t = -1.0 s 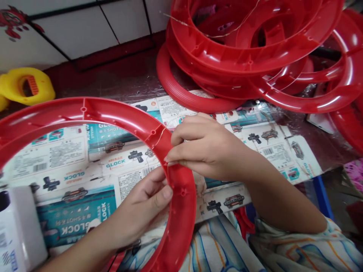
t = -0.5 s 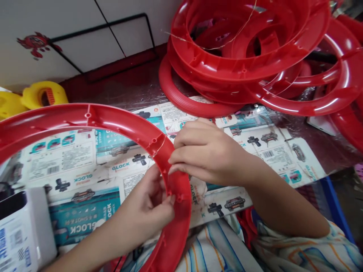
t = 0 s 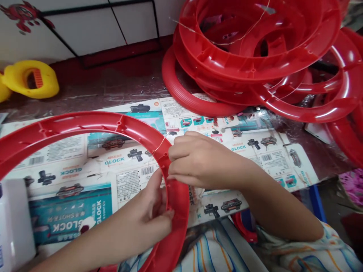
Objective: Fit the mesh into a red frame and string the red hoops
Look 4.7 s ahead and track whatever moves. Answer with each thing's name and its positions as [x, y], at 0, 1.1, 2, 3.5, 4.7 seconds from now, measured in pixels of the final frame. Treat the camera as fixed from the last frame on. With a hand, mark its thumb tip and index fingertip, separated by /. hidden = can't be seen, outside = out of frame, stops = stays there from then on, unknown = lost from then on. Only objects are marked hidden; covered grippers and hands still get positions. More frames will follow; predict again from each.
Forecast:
large red plastic ring frame: [130, 128] [129, 131] [121, 130] stops
thin wire light string: [161, 144] [158, 150] [166, 170] [162, 178] [162, 184]
left hand: [175, 210]/[180, 174] [171, 214]/[176, 178] [173, 189]/[167, 163] [169, 201]/[171, 180] [175, 182]/[175, 169]
right hand: [170, 171]/[180, 175] [165, 166]/[186, 167] [167, 162]/[183, 139] [167, 166]/[166, 172] [161, 172]/[161, 182]

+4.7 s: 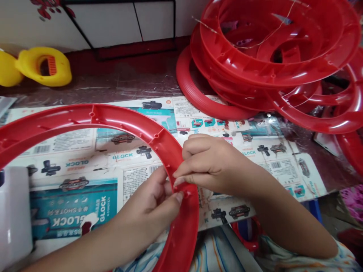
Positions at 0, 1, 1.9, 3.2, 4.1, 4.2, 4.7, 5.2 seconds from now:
large red plastic ring frame: [139, 125] [145, 127] [143, 124] [149, 131] [150, 128] [146, 129] [142, 130] [146, 131]
left hand: [188, 184]/[186, 171] [185, 190]/[185, 184] [181, 194]/[186, 188] [184, 188]/[182, 189] [186, 176]/[185, 174] [183, 170]/[178, 161] [182, 200]/[183, 179] [193, 194]/[190, 178]
right hand: [176, 173]/[174, 183] [188, 176]/[187, 188] [186, 181]/[196, 188] unknown

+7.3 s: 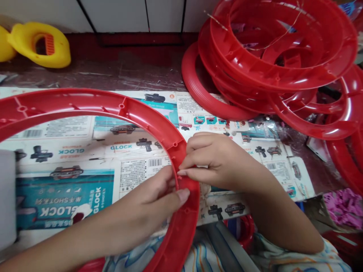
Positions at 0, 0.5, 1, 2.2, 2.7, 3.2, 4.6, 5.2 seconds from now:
large red plastic ring frame: [139, 115] [134, 117] [140, 118] [147, 119] [146, 116] [140, 117] [139, 118] [148, 123]
left hand: [193, 189]/[195, 179] [179, 186]/[181, 166] [187, 201]/[188, 187] [194, 177]/[191, 172] [196, 199]/[193, 173] [195, 209]/[191, 182] [180, 215]/[191, 183] [191, 204]/[192, 172]
right hand: [182, 165]/[180, 174] [180, 159]/[183, 161] [178, 166]/[182, 169] [180, 164]/[184, 170] [180, 165]/[185, 168] [186, 172]/[192, 175] [182, 168]/[183, 176] [185, 167]/[184, 167]

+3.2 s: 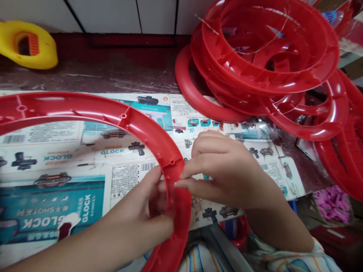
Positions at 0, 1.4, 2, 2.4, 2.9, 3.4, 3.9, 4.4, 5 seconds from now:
large red plastic ring frame: [130, 121] [131, 122] [139, 127] [133, 125] [138, 127] [138, 125] [133, 125] [140, 126] [148, 129]
left hand: [187, 214]/[184, 186] [173, 220]/[185, 186] [184, 208]/[185, 175] [173, 222]/[188, 188] [182, 232]/[196, 189] [183, 234]/[195, 193] [181, 174]/[178, 167] unknown
right hand: [178, 177]/[184, 180] [174, 172]/[176, 179] [178, 171]/[176, 170] [179, 167]/[169, 173] [176, 167]/[165, 168] [179, 166]/[165, 171] [172, 170]/[167, 172] [179, 164]/[174, 172] [176, 165]/[176, 171]

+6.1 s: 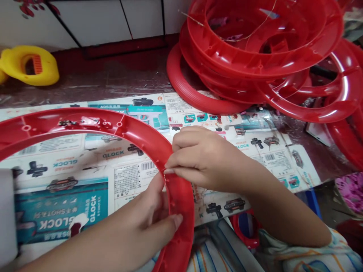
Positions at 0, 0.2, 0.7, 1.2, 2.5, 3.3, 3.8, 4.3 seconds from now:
large red plastic ring frame: [133, 130] [134, 128] [133, 131] [130, 128] [123, 127] [131, 130] [126, 127] [128, 130]
left hand: [186, 207]/[190, 176] [182, 183]/[183, 168] [178, 187]/[179, 178] [182, 182]/[179, 171] [174, 195]/[178, 177] [182, 181]/[182, 184] [175, 193]/[179, 186] [177, 197]/[180, 192]
right hand: [169, 160]/[170, 168] [170, 159]/[169, 167] [167, 168]/[166, 177] [169, 168]/[170, 176] [169, 162]/[171, 166] [168, 170]/[170, 178] [166, 162]/[174, 165] [166, 178]/[185, 172]

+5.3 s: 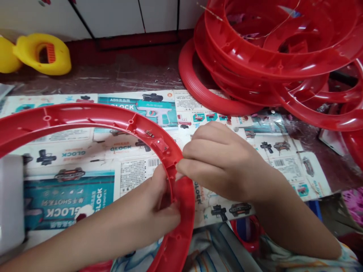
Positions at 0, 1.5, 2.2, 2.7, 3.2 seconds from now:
large red plastic ring frame: [139, 127] [135, 123] [136, 122] [125, 117] [98, 110]
left hand: [183, 204]/[188, 185] [177, 191]/[179, 178] [180, 194]/[182, 182] [175, 183]/[175, 171] [176, 169]/[178, 158]
right hand: [185, 157]/[186, 168] [174, 157]/[181, 165] [174, 153]/[176, 160] [174, 165]/[171, 165] [175, 167]/[162, 163]

